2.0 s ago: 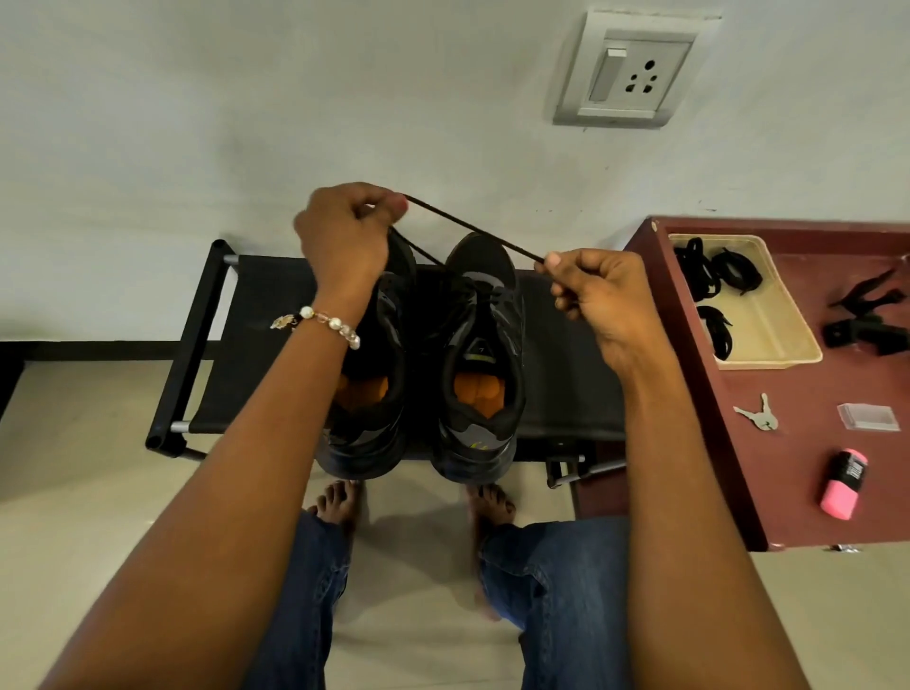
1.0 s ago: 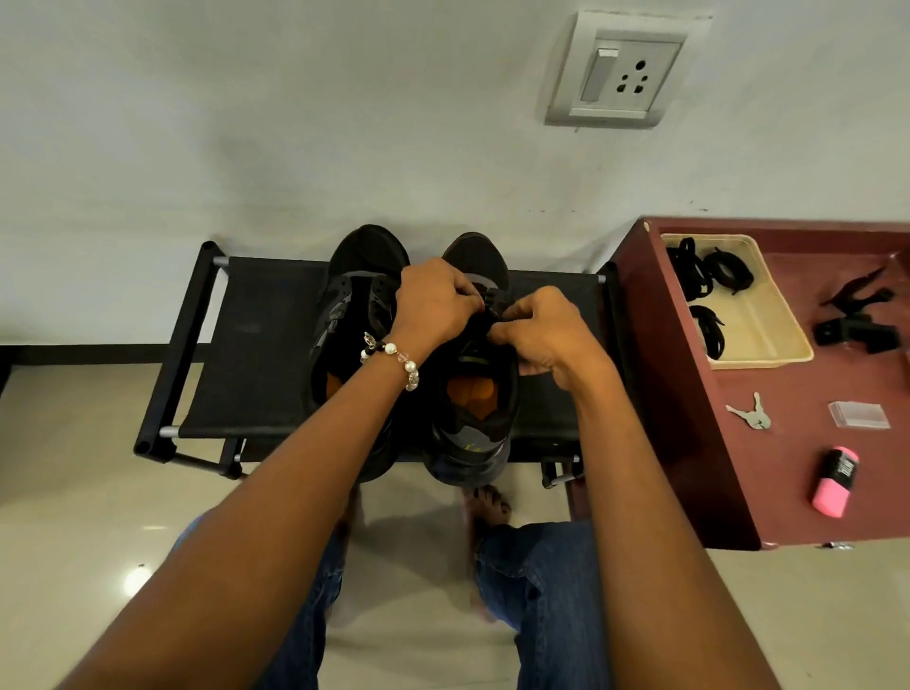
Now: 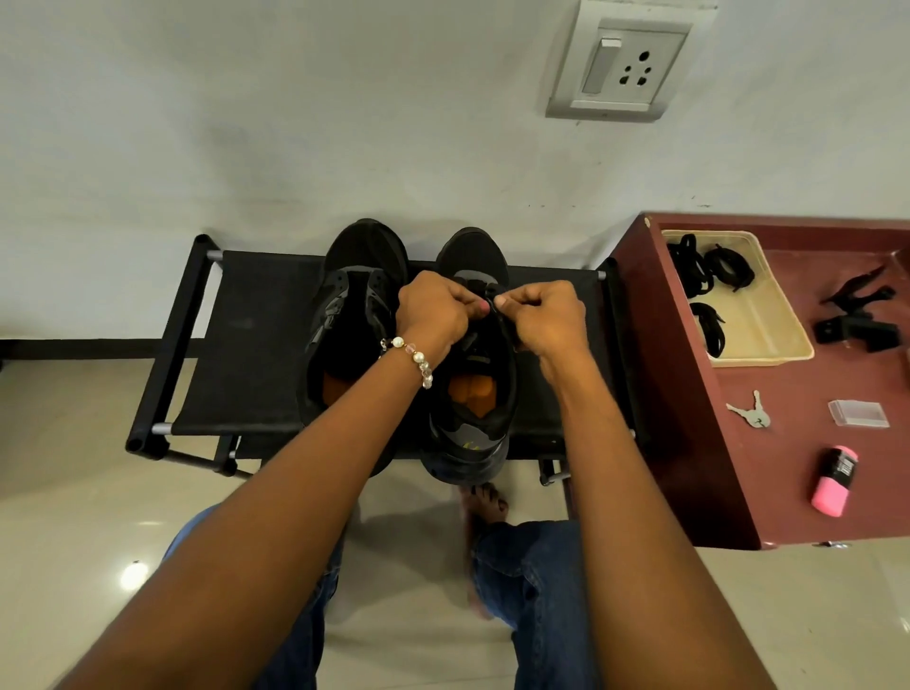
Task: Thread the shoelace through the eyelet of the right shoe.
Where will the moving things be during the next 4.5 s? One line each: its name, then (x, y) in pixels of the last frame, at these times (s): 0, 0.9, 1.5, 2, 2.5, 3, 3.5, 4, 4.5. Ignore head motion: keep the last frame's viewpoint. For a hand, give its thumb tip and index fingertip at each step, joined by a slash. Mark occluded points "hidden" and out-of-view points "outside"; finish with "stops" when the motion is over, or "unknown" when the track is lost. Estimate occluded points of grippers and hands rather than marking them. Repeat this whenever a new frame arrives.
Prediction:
black shoelace: (492, 302) (497, 307) (526, 281) (510, 310) (591, 263) (526, 302) (546, 338) (484, 292) (467, 303)
left hand: (484, 306)/(482, 300) (480, 326)/(467, 279) (478, 323)/(463, 271) (477, 320)/(464, 270) (479, 321)/(461, 270) (471, 319)/(448, 286) (471, 320)/(440, 281) (473, 314)/(459, 293) (474, 316)/(465, 301)
right hand: (496, 298)/(492, 301) (501, 313)/(502, 312) (530, 260)/(531, 257) (503, 312)/(504, 308) (633, 216)/(617, 223) (507, 306)/(510, 314) (563, 250)/(597, 255) (493, 289)/(489, 293) (467, 308)/(468, 309)

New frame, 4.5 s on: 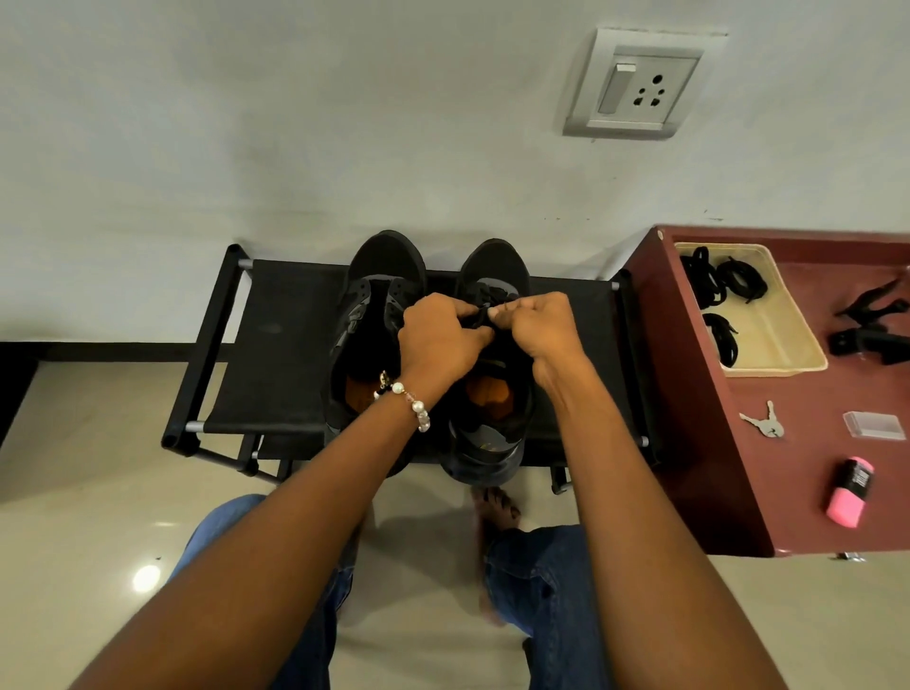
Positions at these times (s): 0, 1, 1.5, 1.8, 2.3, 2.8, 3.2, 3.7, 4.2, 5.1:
black shoelace: (485, 312) (472, 299) (472, 297) (478, 307) (431, 304) (464, 275) (425, 270) (466, 292) (481, 296) (477, 226)
left hand: (492, 323)/(484, 308) (450, 285)/(459, 293) (470, 277)/(469, 269) (477, 300)/(466, 312) (418, 199)/(427, 217) (451, 265)/(460, 279) (405, 210)/(409, 231) (456, 277)/(441, 270) (473, 283)/(454, 305) (396, 215)/(413, 197)
right hand: (485, 316)/(487, 317) (493, 353)/(530, 330) (482, 378)/(510, 372) (482, 373)/(506, 360) (478, 361)/(493, 358) (487, 351)/(528, 335) (510, 358)/(525, 352) (514, 356)/(513, 359) (498, 354)/(521, 352) (569, 258)/(557, 274)

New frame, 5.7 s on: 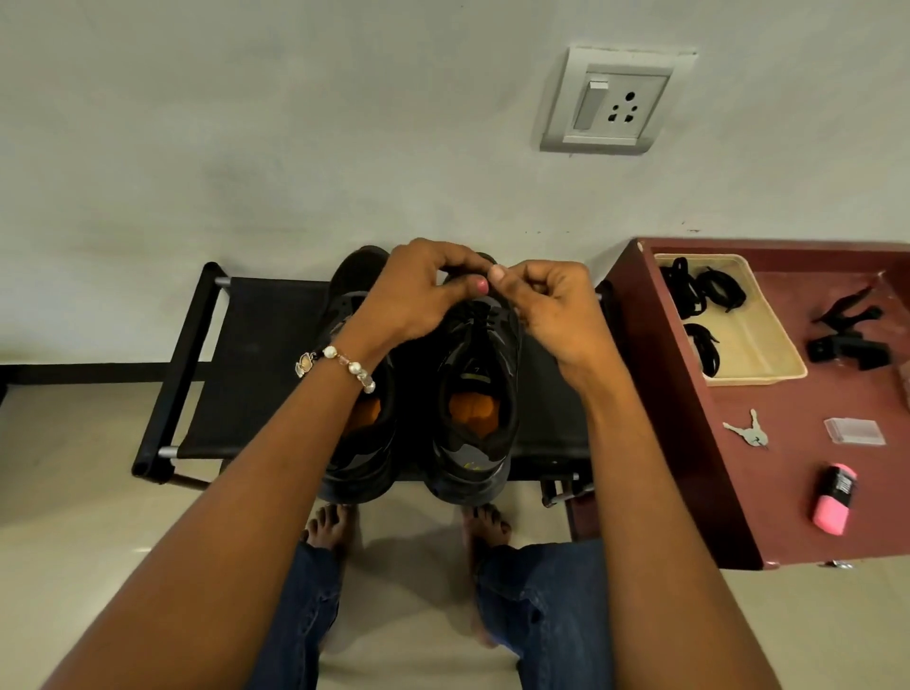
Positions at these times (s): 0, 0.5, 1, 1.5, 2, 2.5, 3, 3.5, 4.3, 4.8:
black shoelace: (486, 282) (482, 302) (485, 311) (494, 333) (499, 337) (527, 310) (505, 340) (562, 322) (533, 323) (543, 321)
left hand: (486, 284)/(496, 265) (475, 301)/(480, 259) (482, 304)/(479, 309) (485, 326)/(489, 343) (496, 335)/(497, 334) (501, 352)/(481, 311) (469, 355)/(438, 341) (468, 356)/(442, 345) (466, 359)/(442, 341) (460, 356)/(439, 333)
right hand: (493, 268)/(490, 295) (488, 293)/(497, 304) (470, 344)/(489, 324) (501, 356)/(501, 351) (511, 335)/(499, 349) (556, 297)/(543, 302) (509, 342)/(512, 348) (565, 276)/(559, 278) (504, 320)/(508, 329) (512, 311)/(510, 321)

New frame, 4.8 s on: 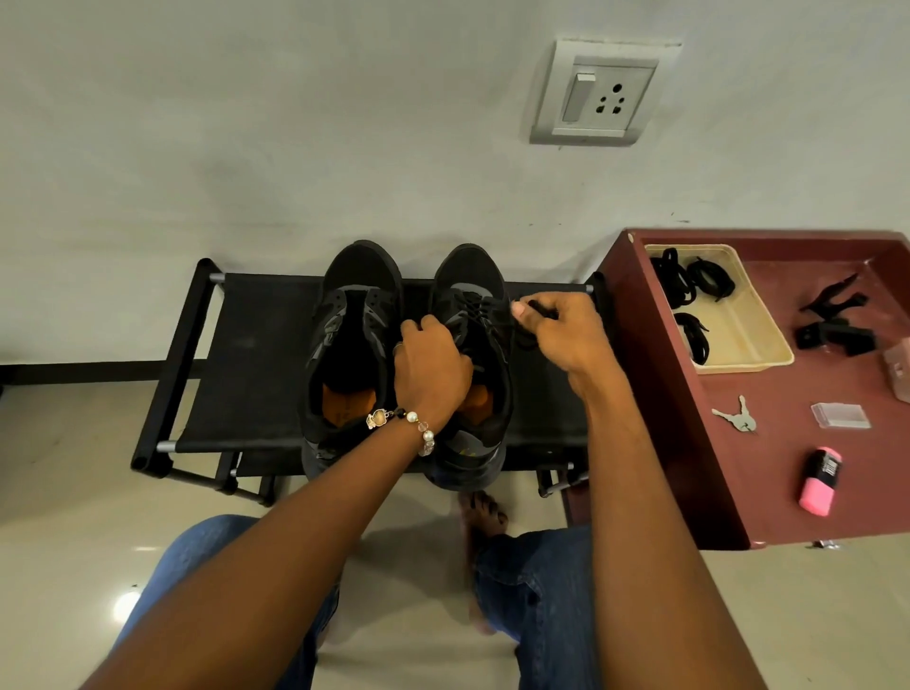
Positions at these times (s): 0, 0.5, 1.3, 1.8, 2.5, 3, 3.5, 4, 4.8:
black shoelace: (535, 312) (499, 295) (464, 329) (466, 326) (466, 328) (464, 326) (408, 258) (456, 325) (454, 308)
left hand: (454, 347)/(433, 325) (478, 340)/(452, 319) (471, 335)/(459, 323) (454, 322)/(457, 320) (456, 327)/(456, 317) (452, 320)/(458, 323) (354, 219)/(368, 219) (447, 328)/(446, 327) (460, 306)/(458, 296)
right hand: (505, 302)/(503, 312) (521, 297)/(511, 289) (462, 335)/(465, 328) (475, 334)/(494, 308) (471, 340)/(485, 317) (468, 335)/(483, 318) (468, 390)/(512, 381) (482, 382)/(489, 378) (483, 377)/(511, 354)

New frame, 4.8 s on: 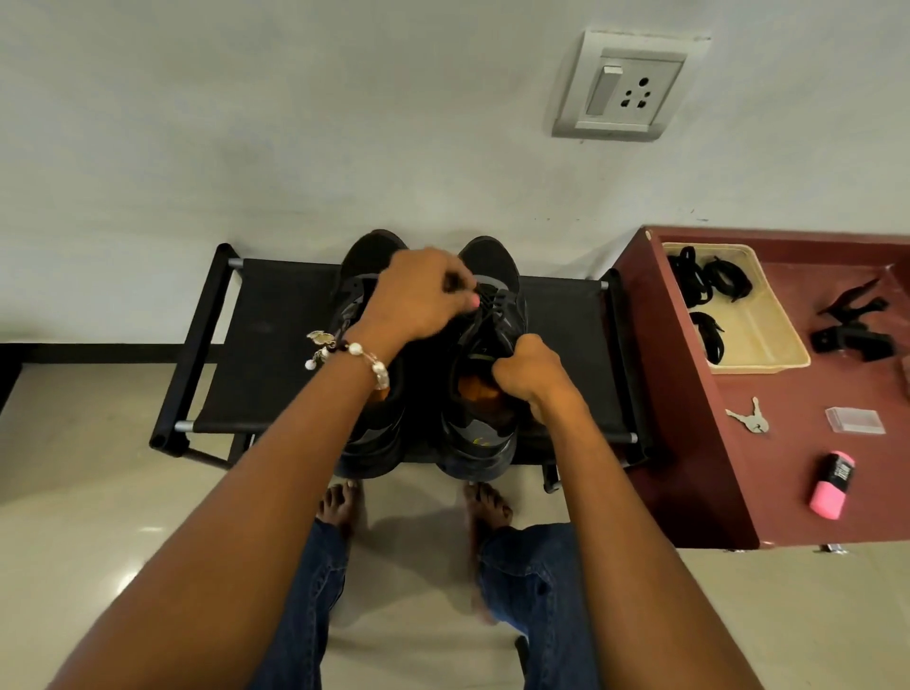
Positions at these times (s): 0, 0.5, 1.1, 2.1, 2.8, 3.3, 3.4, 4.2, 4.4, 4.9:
black shoelace: (471, 299) (477, 318) (464, 303) (467, 273) (491, 244) (499, 278) (495, 268) (496, 316) (499, 319) (507, 327)
left hand: (477, 297)/(475, 287) (473, 321)/(457, 333) (441, 309)/(448, 297) (468, 223)/(473, 226) (390, 236)/(397, 222) (490, 271)/(494, 265) (465, 256)/(465, 248) (491, 309)/(490, 308) (489, 317)/(492, 323) (499, 322)/(499, 319)
right hand: (496, 369)/(524, 348) (502, 364)/(503, 369) (497, 363)/(512, 358) (491, 324)/(492, 296) (599, 254)/(581, 272) (516, 260)/(513, 283) (530, 273)/(521, 285) (480, 346)/(500, 323) (503, 343)/(506, 335) (511, 341)/(505, 336)

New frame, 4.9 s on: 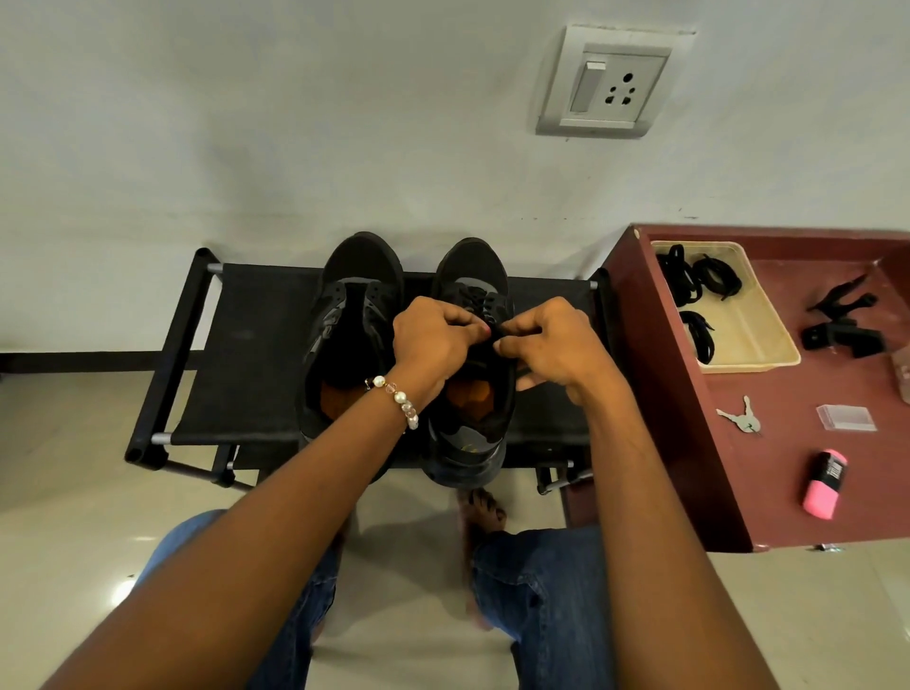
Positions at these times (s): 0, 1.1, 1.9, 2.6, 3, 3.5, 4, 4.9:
black shoelace: (493, 330) (591, 288) (590, 304) (573, 319) (506, 324) (540, 340) (486, 315) (466, 338)
left hand: (486, 325)/(485, 322) (483, 348)/(460, 296) (477, 354)/(409, 292) (479, 351)/(425, 303) (456, 349)/(415, 283) (473, 347)/(423, 285) (473, 340)/(462, 323) (462, 341)/(453, 321)
right hand: (498, 345)/(492, 340) (628, 263)/(617, 263) (601, 257)/(600, 260) (568, 263)/(567, 274) (503, 322)/(504, 339) (531, 301)/(549, 297) (496, 306)/(496, 305) (468, 335)/(469, 332)

